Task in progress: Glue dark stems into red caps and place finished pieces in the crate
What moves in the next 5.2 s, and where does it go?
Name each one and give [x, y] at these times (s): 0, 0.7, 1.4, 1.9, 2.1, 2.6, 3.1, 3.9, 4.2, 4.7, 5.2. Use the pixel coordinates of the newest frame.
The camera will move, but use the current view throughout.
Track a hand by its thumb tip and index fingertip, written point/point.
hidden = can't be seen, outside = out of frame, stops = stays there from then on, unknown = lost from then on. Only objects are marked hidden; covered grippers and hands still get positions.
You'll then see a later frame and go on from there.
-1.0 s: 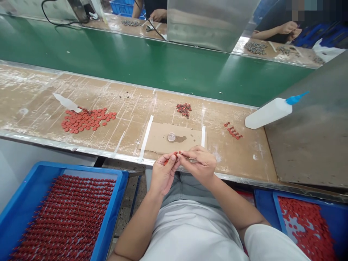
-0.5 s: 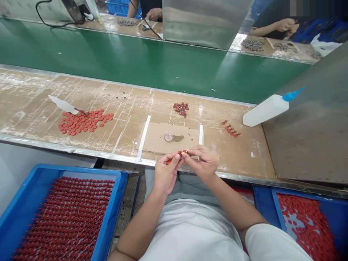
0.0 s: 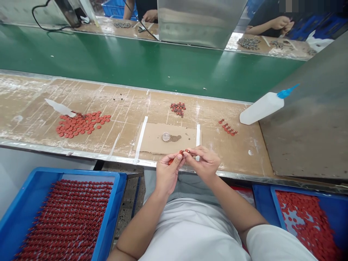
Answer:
red cap with dark stem: [182, 152] [186, 152] [191, 148] [238, 140] [238, 140] [232, 138] stops
red round cap: hidden hidden hidden [180, 161] [182, 159] [184, 160] [181, 162] [180, 152] [176, 153] [167, 154] [163, 158]
small bunch of red caps: [170, 162] [173, 164] [174, 162] [177, 165] [179, 164] [181, 163] [178, 165] hidden hidden hidden hidden
left hand: [181, 156]/[180, 154] [185, 158]/[183, 154] [185, 156]/[183, 152] [178, 152]/[186, 149] [180, 152]/[189, 148] [181, 150]/[192, 147] [179, 151]/[191, 147] [179, 155]/[181, 151] [178, 157]/[177, 150] [167, 157]/[166, 152] [163, 160]/[161, 155]
right hand: [186, 156]/[187, 150] [188, 155]/[191, 150] [194, 149]/[196, 145] [235, 140]/[238, 137] [235, 140]/[238, 137] [234, 144]/[237, 140] [185, 166]/[183, 161] [188, 160]/[184, 155] [187, 161]/[179, 157] [186, 119]/[187, 119] [183, 116]/[183, 113]

